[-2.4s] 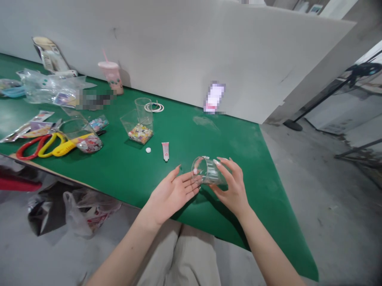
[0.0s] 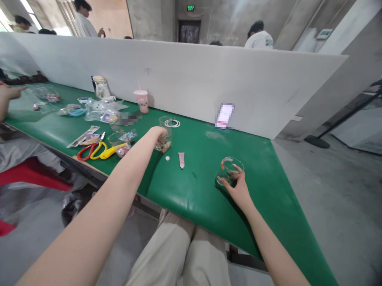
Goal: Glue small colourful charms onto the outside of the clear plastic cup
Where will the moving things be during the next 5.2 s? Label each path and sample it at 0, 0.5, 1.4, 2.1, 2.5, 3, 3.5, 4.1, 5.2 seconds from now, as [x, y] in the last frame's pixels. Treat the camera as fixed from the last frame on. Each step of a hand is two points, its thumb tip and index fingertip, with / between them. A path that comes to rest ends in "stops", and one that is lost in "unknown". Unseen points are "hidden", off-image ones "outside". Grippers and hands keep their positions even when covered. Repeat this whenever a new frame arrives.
small colourful charm: hidden hidden [165, 131] [198, 168] [199, 169] [203, 170] [202, 174] [202, 176] [201, 178]
left hand: [173, 139]/[172, 137] [163, 143]/[165, 143] [166, 132]/[169, 133] [197, 170]/[201, 170] [192, 175]/[200, 170] [199, 177]/[201, 174] [198, 176]/[199, 177] [200, 180]/[202, 177] [198, 182]/[201, 181]
right hand: [221, 179]/[234, 166] [221, 179]/[233, 166] [221, 180]/[234, 165] [208, 165]/[195, 174] [202, 167]/[192, 170] [204, 170]/[197, 173] [204, 173]/[196, 176] [202, 175]/[198, 177] [202, 177]/[196, 181]

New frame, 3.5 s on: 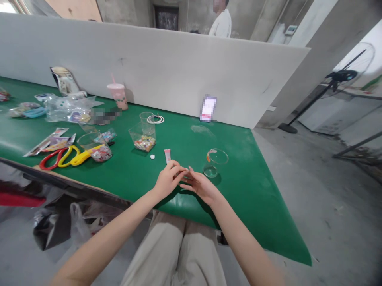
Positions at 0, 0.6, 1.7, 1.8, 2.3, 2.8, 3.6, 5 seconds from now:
pink glue tube: [168, 155] [168, 155] [168, 155] [168, 155] [168, 155] [172, 155] [175, 148] [181, 153]
small colourful charm: [188, 170] [188, 171] [187, 173] [186, 174] [183, 174] [180, 172] [184, 165] [187, 165]
left hand: [184, 172]/[186, 173] [186, 176]/[189, 173] [184, 178]/[188, 177] [183, 177]/[187, 176] [167, 154]/[168, 152] [176, 153]/[174, 139] [179, 139]/[175, 143] [184, 142]/[182, 151]
right hand: [189, 169]/[181, 173] [187, 170]/[184, 173] [187, 173]/[182, 178] [187, 173]/[182, 178] [186, 171]/[181, 175] [181, 171]/[176, 174] [186, 167]/[183, 164] [189, 162]/[183, 168]

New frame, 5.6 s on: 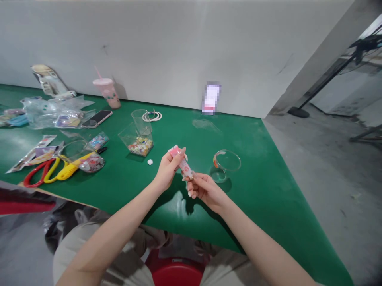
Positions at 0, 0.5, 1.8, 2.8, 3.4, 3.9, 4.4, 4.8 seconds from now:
pink glue tube: [181, 162] [182, 162] [181, 161] [181, 161] [181, 160] [176, 158] [172, 164] [169, 165]
left hand: [185, 151]/[184, 158] [185, 151]/[183, 158] [184, 150]/[183, 157] [185, 152]/[183, 158] [186, 152]/[184, 159] [183, 148]/[176, 150] [184, 161]/[174, 156] [168, 148]/[163, 156]

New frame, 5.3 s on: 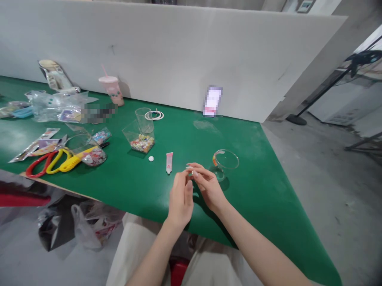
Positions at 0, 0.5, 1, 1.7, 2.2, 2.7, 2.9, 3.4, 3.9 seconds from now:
clear plastic cup: [223, 164] [223, 164] [223, 164] [223, 164] [222, 164] [209, 162] [203, 167] [201, 173] [199, 173]
left hand: [191, 180]/[193, 173] [179, 172]/[196, 171] [173, 172]/[190, 168] [171, 173]/[187, 169] [181, 177]/[196, 173] [175, 176]/[187, 170] stops
right hand: [193, 174]/[191, 171] [191, 174]/[188, 169] [188, 175]/[185, 170] [226, 168]/[248, 155] [220, 178]/[217, 159] [205, 176]/[209, 154] [202, 180]/[204, 157] [202, 183]/[200, 161] [202, 182]/[198, 160]

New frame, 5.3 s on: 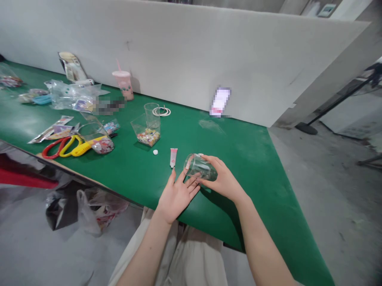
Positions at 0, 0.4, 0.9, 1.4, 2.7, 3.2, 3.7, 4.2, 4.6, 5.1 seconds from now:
clear plastic cup: [201, 168] [201, 169] [201, 168] [201, 168] [213, 155] stops
left hand: [177, 169]/[190, 165] [177, 169]/[190, 165] [177, 169]/[190, 165] [177, 168]/[189, 164] [160, 137]/[159, 130] [176, 152]/[169, 142] [175, 152]/[172, 145] [178, 154]/[175, 147] [182, 153]/[178, 144] [205, 165]/[201, 141]
right hand: [202, 180]/[201, 157] [203, 179]/[201, 157] [203, 179]/[201, 156] [203, 179]/[200, 157] [207, 165]/[217, 148] [209, 165]/[214, 153] [209, 170]/[220, 148] [205, 166]/[217, 154] [205, 167]/[218, 150] [205, 160]/[220, 144]

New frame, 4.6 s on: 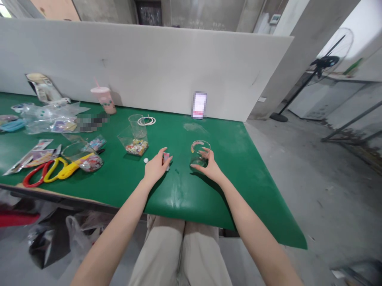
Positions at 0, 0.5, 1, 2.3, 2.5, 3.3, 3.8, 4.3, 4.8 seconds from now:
left hand: [171, 158]/[167, 150] [193, 164]/[186, 143] [203, 161]/[194, 145] [204, 163]/[195, 146] [204, 163]/[195, 146] [204, 161]/[201, 146] [205, 160]/[201, 147] [204, 161]/[202, 145] [203, 161]/[200, 144]

